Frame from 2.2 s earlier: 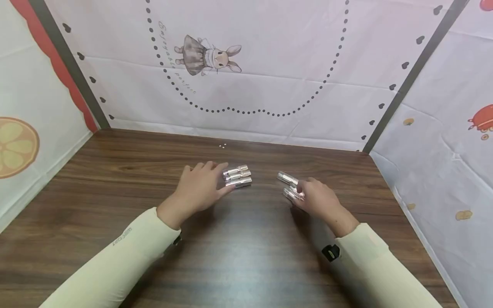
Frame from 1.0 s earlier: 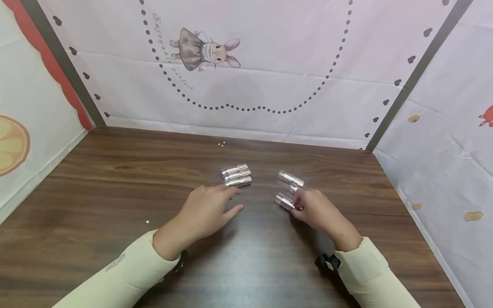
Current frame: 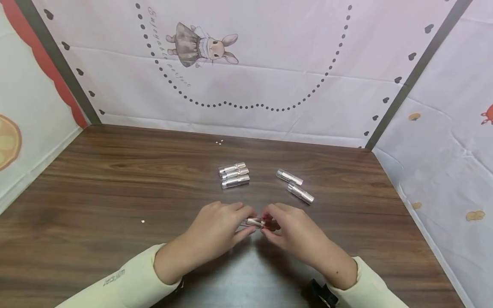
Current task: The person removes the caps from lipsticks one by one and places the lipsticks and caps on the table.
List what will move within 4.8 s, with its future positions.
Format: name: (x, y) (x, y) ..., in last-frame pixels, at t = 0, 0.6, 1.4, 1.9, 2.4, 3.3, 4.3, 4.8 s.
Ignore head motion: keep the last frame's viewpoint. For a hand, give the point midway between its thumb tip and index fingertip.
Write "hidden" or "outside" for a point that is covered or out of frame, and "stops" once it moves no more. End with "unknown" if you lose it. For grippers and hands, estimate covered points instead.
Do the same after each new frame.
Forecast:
red lipstick in metallic tube: (262, 223) (263, 223) (261, 221) (265, 222) (268, 220) (261, 219) (256, 231) (256, 232)
clear lipstick cap: (250, 222) (251, 222) (245, 220) (244, 220) (241, 218) (242, 220) (244, 230) (244, 232)
left hand: (246, 222) (245, 223) (237, 220) (238, 220) (235, 217) (236, 226) (235, 233) (235, 235)
right hand: (253, 224) (254, 224) (258, 224) (258, 223) (259, 221) (250, 222) (246, 234) (246, 235)

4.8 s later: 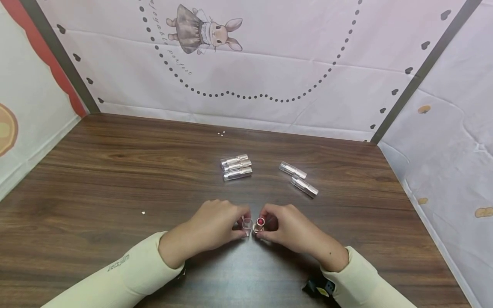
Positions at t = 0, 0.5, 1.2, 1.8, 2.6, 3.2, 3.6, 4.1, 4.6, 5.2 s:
red lipstick in metallic tube: (307, 187) (307, 187) (307, 187) (306, 188) (295, 193) (277, 195) (270, 199) (265, 203) stops
clear lipstick cap: (298, 182) (298, 182) (298, 182) (297, 184) (286, 189) (266, 190) (258, 196) (253, 201) stops
left hand: (237, 229) (234, 230) (235, 230) (237, 230) (236, 229) (243, 204) (242, 196) (246, 203) (242, 203) (241, 203)
right hand: (249, 230) (265, 216) (293, 186) (294, 188) (282, 192) (265, 195) (258, 200) (255, 206) stops

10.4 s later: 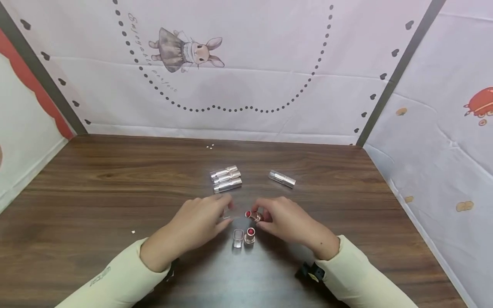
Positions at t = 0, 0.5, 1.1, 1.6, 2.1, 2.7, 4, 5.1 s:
clear lipstick cap: (233, 213) (235, 217) (237, 223) stops
left hand: (222, 214) (225, 221) (224, 227) (225, 228) (225, 228) (224, 229) (219, 228) (216, 229)
right hand: (245, 219) (244, 222) (242, 225) (242, 225) (242, 224) (242, 226) (272, 176) (273, 183)

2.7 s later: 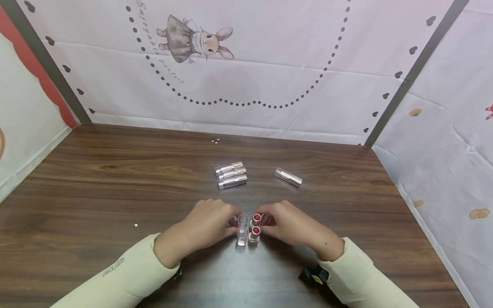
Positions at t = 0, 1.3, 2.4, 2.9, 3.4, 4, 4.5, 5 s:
red lipstick in metallic tube: (291, 178) (291, 178) (289, 177) (282, 186) (277, 194) (265, 205) (264, 208) (262, 207)
clear lipstick cap: (282, 174) (282, 174) (282, 174) (273, 181) (265, 189) (253, 200) (251, 205) (248, 204)
left hand: (228, 227) (224, 225) (220, 226) (224, 225) (225, 206) (241, 197) (244, 204) (240, 205)
right hand: (247, 224) (279, 174) (279, 182) (270, 189) (264, 196) (253, 206) (250, 209) (251, 209)

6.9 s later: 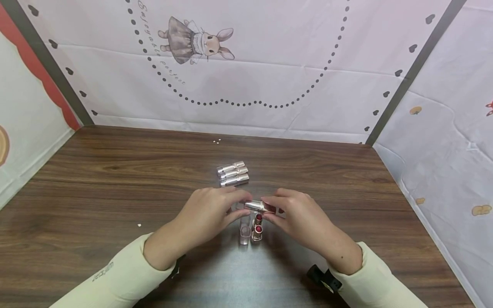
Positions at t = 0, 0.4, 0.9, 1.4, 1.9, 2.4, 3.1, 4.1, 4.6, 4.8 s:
clear lipstick cap: (248, 204) (248, 205) (247, 205) (246, 206) (245, 206) (246, 205) (241, 200) (241, 198) (237, 200) (236, 202)
left hand: (242, 206) (242, 206) (241, 205) (240, 206) (239, 209) (239, 206) (236, 201) (230, 200) (229, 202) (229, 204)

